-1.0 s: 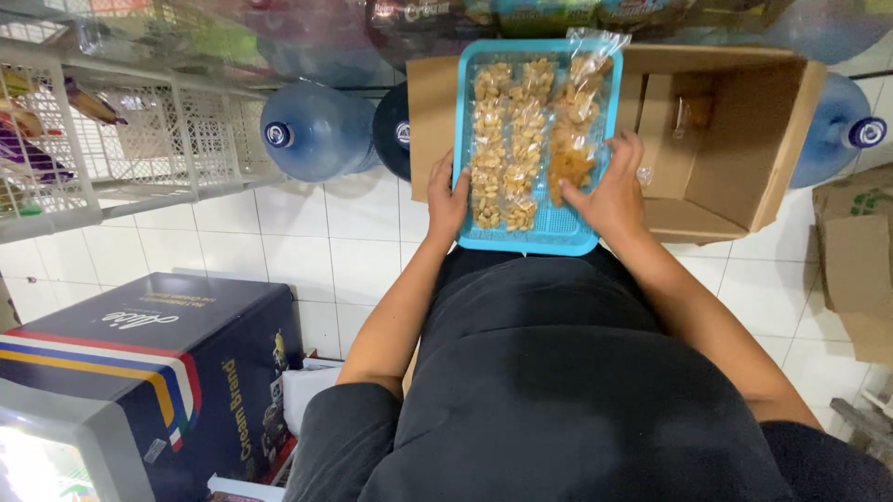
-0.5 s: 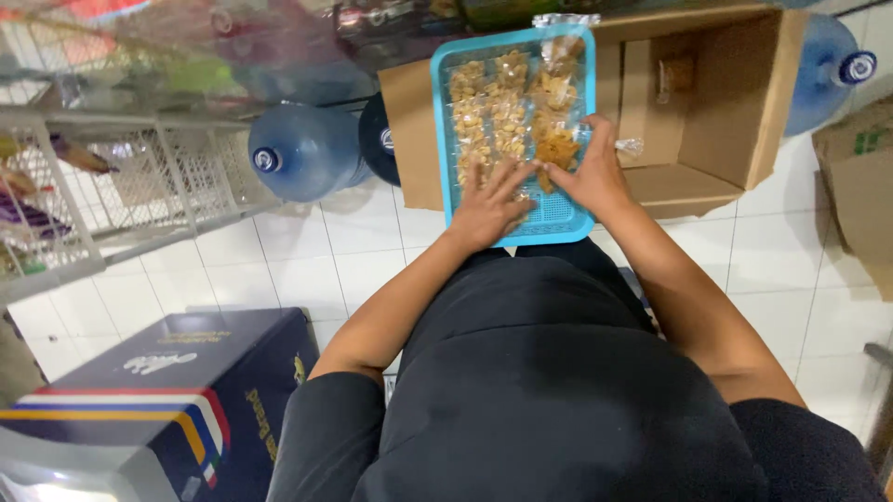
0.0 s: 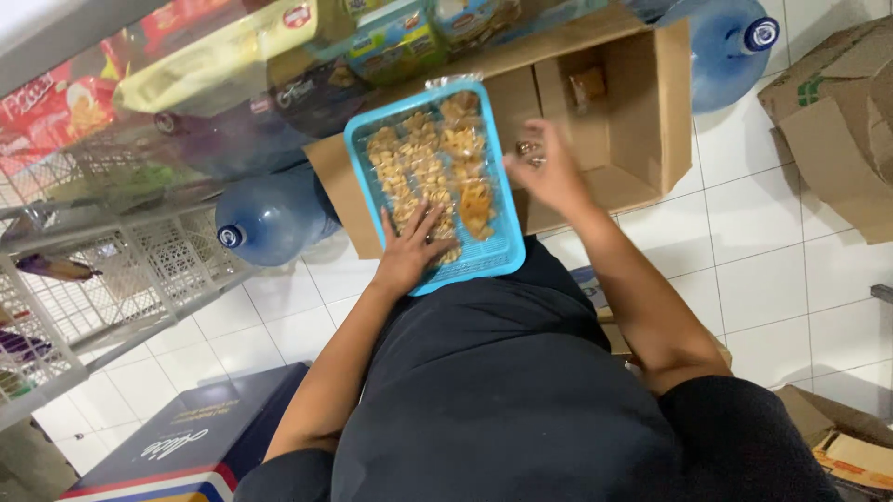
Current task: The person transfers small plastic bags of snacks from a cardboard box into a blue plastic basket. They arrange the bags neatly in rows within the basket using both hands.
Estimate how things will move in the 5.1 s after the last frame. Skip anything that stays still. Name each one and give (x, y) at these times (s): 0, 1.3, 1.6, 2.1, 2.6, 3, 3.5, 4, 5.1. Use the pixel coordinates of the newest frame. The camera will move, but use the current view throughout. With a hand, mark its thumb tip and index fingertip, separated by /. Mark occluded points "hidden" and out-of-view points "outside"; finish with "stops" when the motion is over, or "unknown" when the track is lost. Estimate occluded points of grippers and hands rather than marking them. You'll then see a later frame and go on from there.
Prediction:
blue plastic basket: (434, 185) (436, 183) (438, 187) (438, 175) (436, 175) (431, 175) (429, 174) (428, 171) (413, 181)
small clear bag of reddish nuts: (530, 152) (480, 243) (479, 249) (473, 237) (459, 237) (452, 242) (451, 252) (447, 248) (457, 232)
square brown snack packet: (587, 86) (587, 86) (587, 86) (587, 86) (587, 86) (587, 86) (587, 86) (587, 86) (566, 75)
left hand: (438, 256)/(455, 244) (445, 241)/(462, 225) (393, 229)/(365, 203) (385, 212)/(372, 192) (382, 209)/(372, 190) (379, 210)/(369, 190) (377, 208)/(368, 188) (375, 204)/(367, 186) (361, 206)/(355, 192)
right hand: (502, 173)/(527, 126) (494, 243)/(503, 236) (483, 242)/(481, 234) (473, 242)/(484, 234) (460, 239)/(467, 230) (455, 244)/(445, 231) (471, 237)/(459, 220) (451, 257)/(455, 233) (567, 43)/(575, 40)

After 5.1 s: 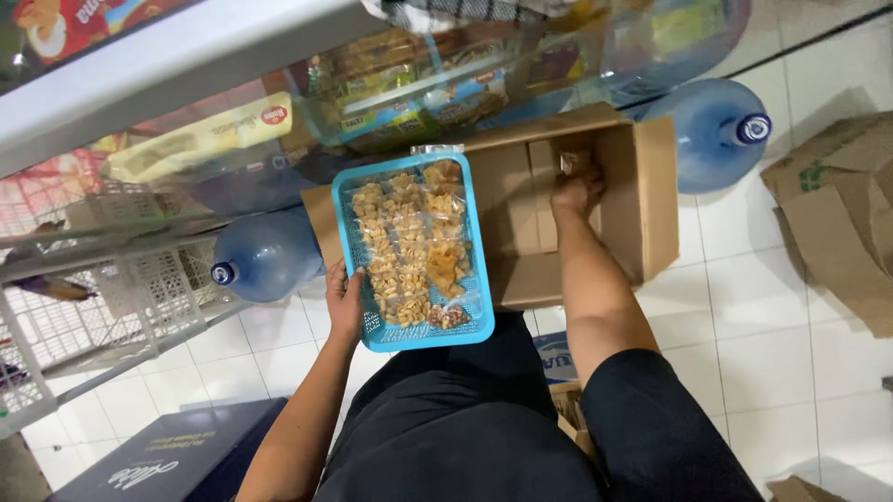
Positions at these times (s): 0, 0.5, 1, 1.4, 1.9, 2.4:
blue plastic basket: (413, 251) (422, 239) (430, 233) (427, 233) (418, 236) (427, 239)
square brown snack packet: (573, 163) (552, 178) (472, 298) (460, 298) (458, 291) (471, 291)
left hand: (359, 271)/(355, 256) (367, 262)/(363, 253) (374, 253)/(370, 243) (374, 254)/(369, 242) (373, 252)/(366, 237) (378, 252)/(364, 230)
right hand: (575, 138)/(584, 135) (564, 177)/(567, 173) (477, 299)/(497, 302) (464, 297)/(489, 278) (461, 293)/(490, 278) (470, 292)/(500, 266)

